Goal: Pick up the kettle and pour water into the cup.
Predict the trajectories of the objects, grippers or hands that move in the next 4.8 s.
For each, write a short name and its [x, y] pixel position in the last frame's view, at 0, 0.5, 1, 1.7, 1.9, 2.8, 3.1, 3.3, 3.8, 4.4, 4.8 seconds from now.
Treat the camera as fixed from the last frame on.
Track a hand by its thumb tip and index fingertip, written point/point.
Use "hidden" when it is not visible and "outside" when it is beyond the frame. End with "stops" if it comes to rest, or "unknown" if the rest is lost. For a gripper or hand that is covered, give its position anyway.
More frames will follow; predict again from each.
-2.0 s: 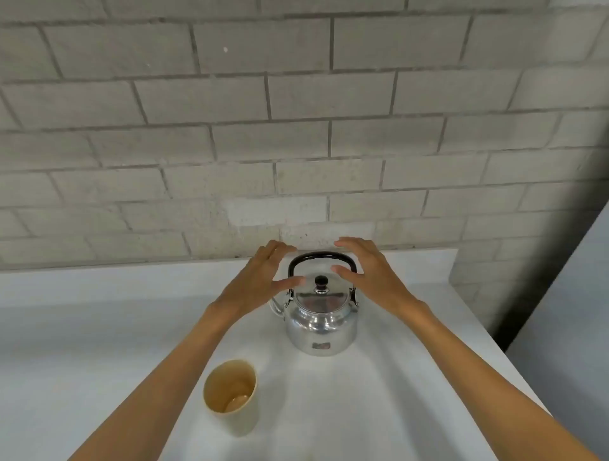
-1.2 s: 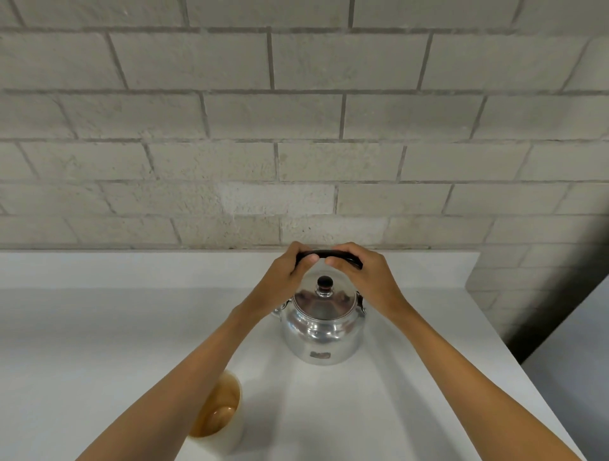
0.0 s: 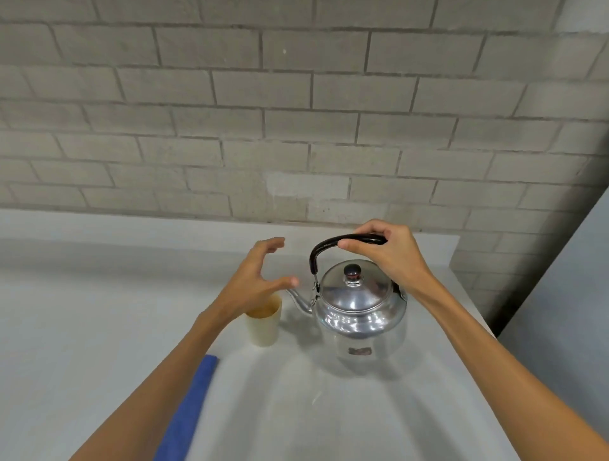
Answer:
silver kettle with black handle: [359, 314] [351, 318] [349, 313] [354, 304] [355, 303] [362, 302] [363, 302] [363, 302] [366, 298] [358, 303] [345, 308]
left hand: [303, 281]/[286, 240] [277, 335]/[252, 283] [276, 332]/[261, 294] [275, 333]/[261, 294] [275, 333]/[261, 294] [275, 333]/[261, 294] [275, 333]/[261, 294] [275, 333]/[261, 294] [276, 332]/[261, 294] [275, 333]/[261, 294] [268, 301]/[246, 263]
right hand: [340, 243]/[346, 236] [323, 252]/[331, 247] [313, 252]/[321, 246] [314, 243]/[321, 238] [314, 243]/[320, 238] [316, 242]/[322, 237] [315, 241]/[323, 236] [314, 242]/[323, 237] [311, 240]/[320, 235] [315, 240]/[323, 237] [337, 235]/[341, 234]

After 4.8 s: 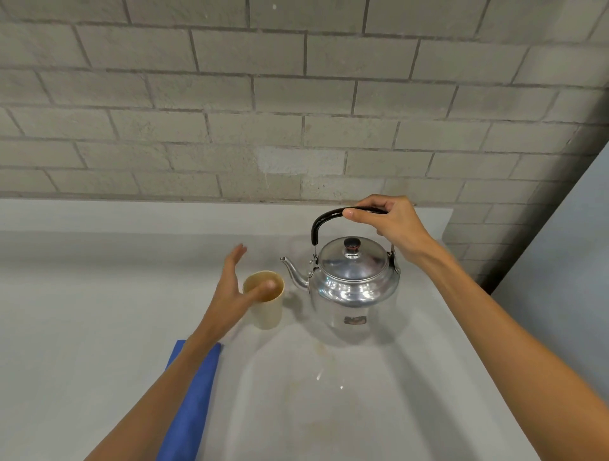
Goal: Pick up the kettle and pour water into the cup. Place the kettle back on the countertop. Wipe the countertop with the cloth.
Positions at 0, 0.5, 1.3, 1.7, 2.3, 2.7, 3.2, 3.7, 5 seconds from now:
silver kettle with black handle: [354, 285] [344, 276] [331, 249] stops
folded blue cloth: [191, 409] [191, 409] [191, 409] [191, 409] [191, 409] [191, 409] [191, 409] [178, 411] [270, 459]
left hand: [274, 283]/[245, 244] [328, 221]/[329, 217] [323, 199]/[322, 209] [326, 204]/[322, 200] [314, 255]/[310, 231] [275, 334]/[275, 321] [190, 420]/[180, 388] [181, 438]/[146, 439] [240, 393]/[239, 362]
right hand: [344, 212]/[349, 210] [344, 218]/[346, 216] [334, 199]/[333, 199] [333, 208]/[336, 195] [342, 232]/[340, 230] [307, 318]/[305, 318] [218, 372]/[226, 345] [182, 363]/[221, 336] [259, 424]/[261, 381]

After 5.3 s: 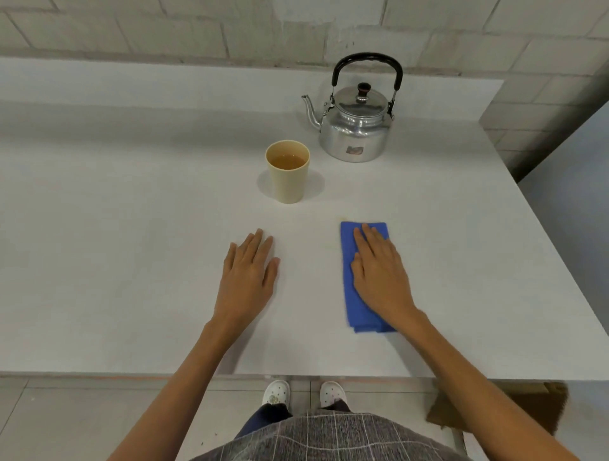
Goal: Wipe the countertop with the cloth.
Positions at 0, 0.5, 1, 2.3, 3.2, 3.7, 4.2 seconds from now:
folded blue cloth: [367, 277] [345, 297] [369, 245] [290, 278] [259, 268] [261, 268] [208, 268]
left hand: [274, 258]/[269, 234] [270, 265]/[268, 250] [270, 263]/[269, 252] [256, 256]/[261, 251] [232, 280]/[229, 260] [269, 297]/[241, 284] [204, 300]/[183, 312]
right hand: [359, 255]/[362, 228] [324, 280]/[327, 246] [350, 228]/[357, 202] [276, 260]/[273, 231] [244, 246]/[256, 218] [241, 227]/[254, 209] [196, 226]/[210, 222]

